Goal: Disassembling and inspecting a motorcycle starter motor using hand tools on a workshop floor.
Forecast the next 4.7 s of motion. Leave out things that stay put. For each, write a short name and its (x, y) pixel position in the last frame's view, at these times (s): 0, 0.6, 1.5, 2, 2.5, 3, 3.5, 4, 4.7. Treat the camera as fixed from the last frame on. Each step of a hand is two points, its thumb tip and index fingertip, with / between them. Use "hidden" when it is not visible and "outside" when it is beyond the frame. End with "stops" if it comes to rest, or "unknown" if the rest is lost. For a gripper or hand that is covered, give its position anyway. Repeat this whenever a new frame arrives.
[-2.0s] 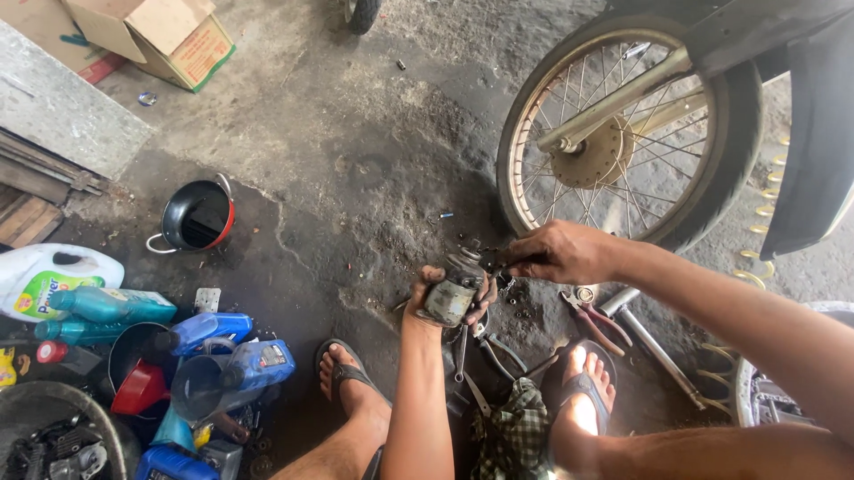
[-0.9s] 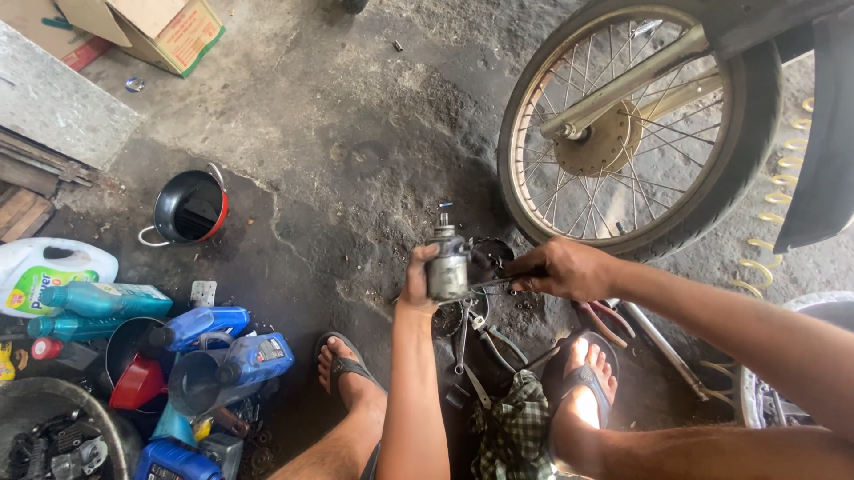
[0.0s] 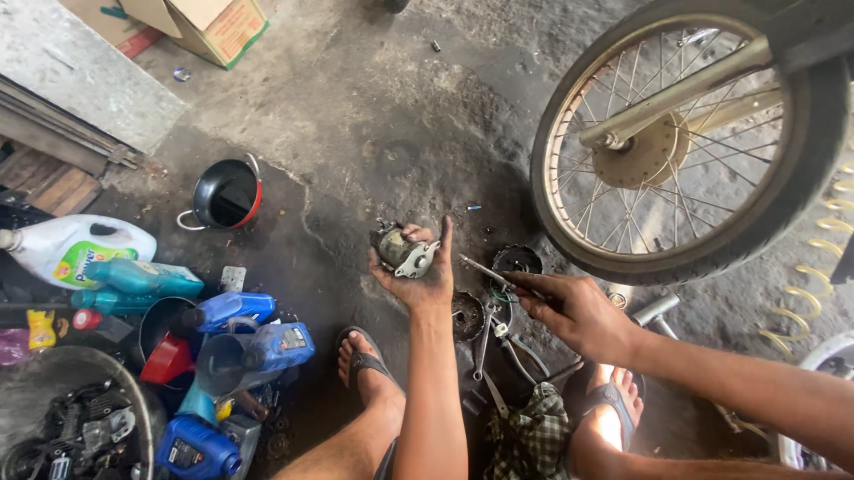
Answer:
silver cylindrical starter motor housing: (402, 252) (420, 256) (419, 253) (441, 250) (474, 255) (487, 259) (493, 260) (487, 259) (497, 263)
dark round starter motor end cap: (386, 235) (407, 240) (399, 235) (422, 228) (464, 224) (477, 229) (481, 233) (475, 236) (484, 237)
red-handled screwdriver: (511, 285) (509, 287) (525, 290) (537, 304) (539, 330) (549, 336) (552, 339) (563, 335) (567, 335)
left hand: (369, 251)/(399, 232) (390, 257)/(417, 224) (386, 253)/(418, 230) (411, 242)/(440, 230) (448, 234)/(478, 234) (464, 237)/(491, 236) (469, 240)/(500, 240) (459, 244)/(492, 243) (472, 245)/(499, 241)
right hand: (527, 302)/(511, 273) (512, 300)/(498, 270) (521, 286)/(507, 285) (512, 294)/(515, 296) (514, 307)/(516, 314) (516, 302)/(517, 298) (520, 300)/(519, 299) (520, 302)/(518, 293) (524, 303)/(529, 300)

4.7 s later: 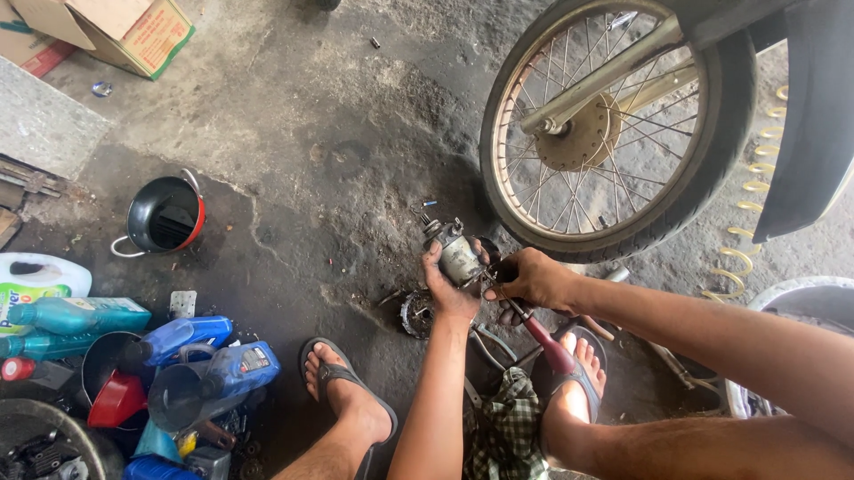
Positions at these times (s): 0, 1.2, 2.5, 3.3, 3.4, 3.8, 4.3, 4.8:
silver cylindrical starter motor housing: (459, 260) (461, 258) (461, 260) (453, 261) (452, 261) (442, 261) (378, 260) (393, 258)
dark round starter motor end cap: (444, 235) (446, 233) (442, 238) (431, 242) (430, 240) (420, 242) (354, 248) (370, 242)
red-handled screwdriver: (532, 325) (532, 323) (574, 313) (535, 319) (534, 319) (539, 316) (576, 324) (599, 288)
left hand: (433, 244)/(460, 237) (434, 243)/(461, 235) (432, 247)/(464, 241) (422, 250)/(462, 244) (419, 252)/(458, 244) (410, 252)/(439, 240) (346, 258)/(370, 244) (353, 252)/(383, 232)
right hand: (489, 298)/(493, 294) (496, 287)/(496, 293) (490, 283)/(500, 269) (488, 262)/(483, 271) (484, 264)/(483, 272) (483, 273)/(483, 277) (495, 284)/(503, 282) (514, 309)/(521, 293)

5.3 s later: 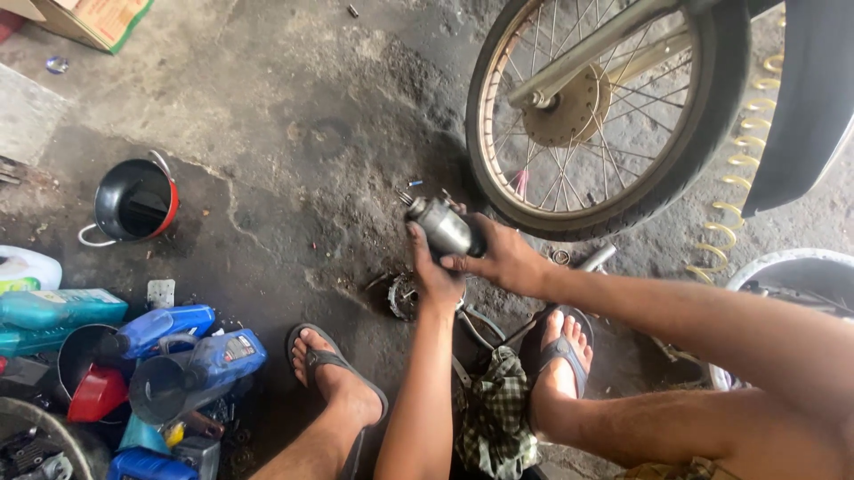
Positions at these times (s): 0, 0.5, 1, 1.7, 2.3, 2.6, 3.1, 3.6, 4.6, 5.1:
silver cylindrical starter motor housing: (447, 231) (464, 249) (460, 250) (461, 273) (445, 285) (427, 292) (438, 293) (440, 296) (430, 300) (419, 297)
dark round starter motor end cap: (422, 211) (444, 223) (438, 227) (376, 228) (304, 243) (322, 247) (330, 258) (322, 270) (315, 260) (305, 254)
copper-wound armature with shaft: hidden hidden hidden (405, 240) (338, 260) (352, 267) (360, 282) (359, 301) (347, 278) (340, 273)
left hand: (409, 227)/(439, 205) (423, 205)/(447, 210) (411, 209)/(432, 214) (336, 224)/(359, 213) (276, 233)/(280, 224) (297, 236)/(294, 220) (295, 229)/(295, 218) (297, 238)/(291, 234) (281, 237)/(275, 224) (270, 236)/(270, 214)
right hand: (448, 266)/(465, 222) (458, 280)/(477, 229) (459, 284)/(482, 237) (463, 308)/(489, 267) (442, 315)/(434, 249) (431, 318)/(415, 245) (424, 326)/(411, 249) (426, 318)/(412, 248) (436, 313)/(402, 258) (431, 313)/(399, 267)

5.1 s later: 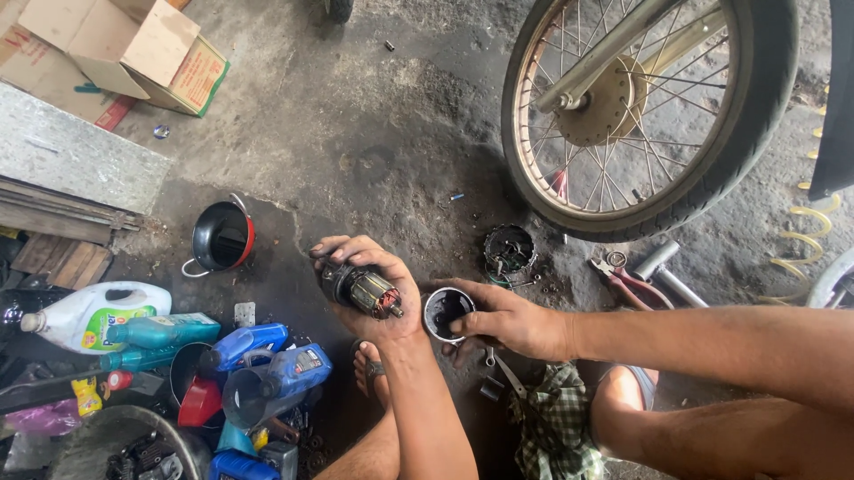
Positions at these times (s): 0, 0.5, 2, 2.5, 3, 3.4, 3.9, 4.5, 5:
silver cylindrical starter motor housing: (450, 313) (453, 321) hidden hidden hidden (503, 323) (503, 323) hidden hidden
dark round starter motor end cap: (344, 280) (349, 276) (368, 262) (360, 263) (340, 264) (327, 269) (290, 289) (293, 304) (293, 309)
copper-wound armature with shaft: (375, 295) (378, 291) (394, 284) (395, 279) (378, 272) (363, 283) (411, 265) (430, 265) (420, 283)
left hand: (315, 267)/(314, 249) (329, 278)/(321, 259) (334, 246)/(348, 238) (319, 252)/(341, 243) (285, 269)/(320, 250) (267, 264)/(310, 251) (241, 287)/(271, 257) (245, 298)/(266, 282) (232, 307)/(273, 291)
right hand: (460, 327)/(434, 286) (465, 359)/(429, 286) (492, 308)/(495, 286) (478, 297)/(480, 280) (384, 302)/(391, 257) (362, 309)/(375, 279) (413, 276)/(425, 264) (440, 275)/(439, 251) (425, 300)/(423, 270)

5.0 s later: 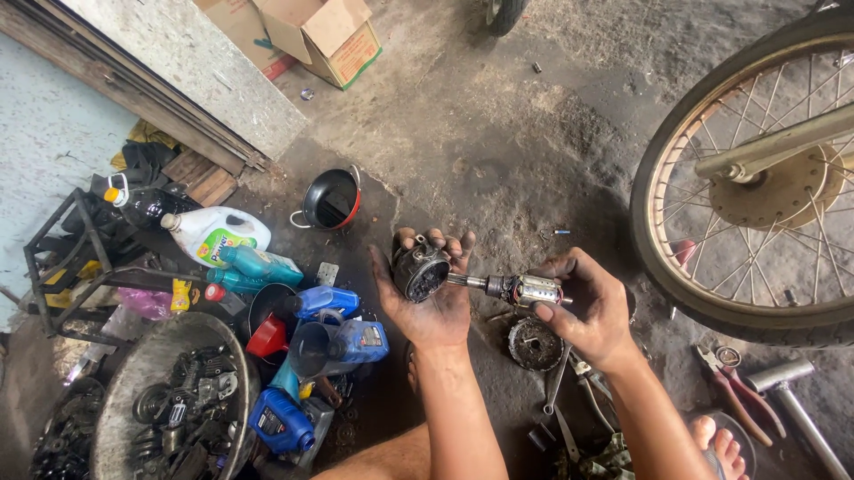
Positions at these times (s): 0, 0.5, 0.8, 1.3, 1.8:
copper-wound armature with shaft: (538, 291) (548, 286) (546, 285) (549, 291) (525, 310)
left hand: (370, 252)/(411, 250) (376, 251)/(407, 242) (380, 247)/(415, 244) (377, 257)/(429, 253) (375, 256)/(419, 259)
right hand: (540, 309)/(544, 280) (548, 301)/(551, 275) (549, 302)/(550, 275) (553, 307)/(551, 278) (526, 330)/(537, 295)

